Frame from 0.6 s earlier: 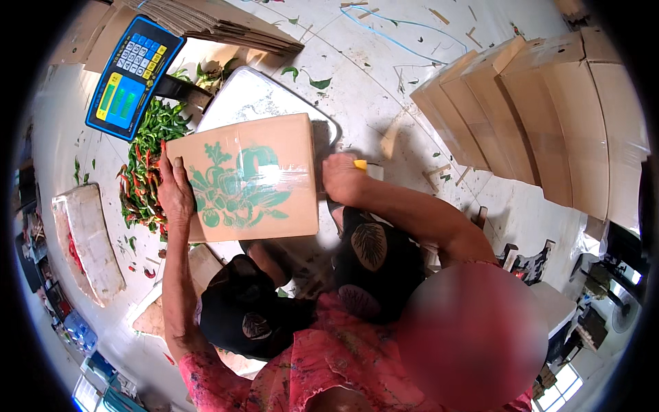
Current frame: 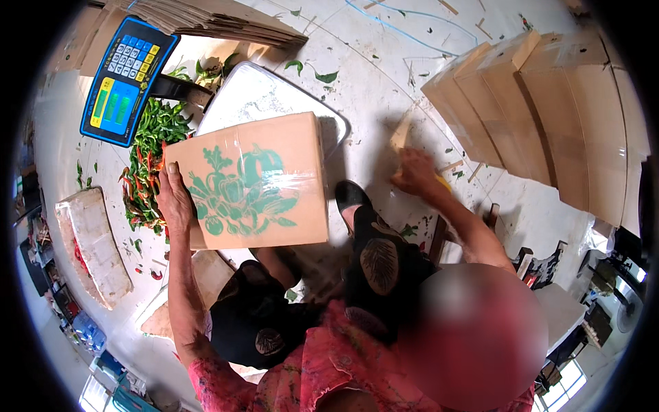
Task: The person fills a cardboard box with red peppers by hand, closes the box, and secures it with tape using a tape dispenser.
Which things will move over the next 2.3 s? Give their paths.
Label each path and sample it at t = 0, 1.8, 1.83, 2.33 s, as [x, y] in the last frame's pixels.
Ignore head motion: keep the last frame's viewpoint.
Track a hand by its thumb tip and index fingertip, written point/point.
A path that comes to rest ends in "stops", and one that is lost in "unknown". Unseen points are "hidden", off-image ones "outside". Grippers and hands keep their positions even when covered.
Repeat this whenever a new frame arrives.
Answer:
cardboard box with green print: [249, 183] [245, 167] stops
yellow tape dispenser: [438, 182] [401, 196] [401, 196] hidden
left hand: [171, 164]/[170, 162] [183, 180]/[172, 147] [183, 180]/[170, 149] outside
right hand: [386, 179]/[394, 158] [310, 98]/[313, 82] [308, 95]/[309, 80] [270, 99]/[279, 66]

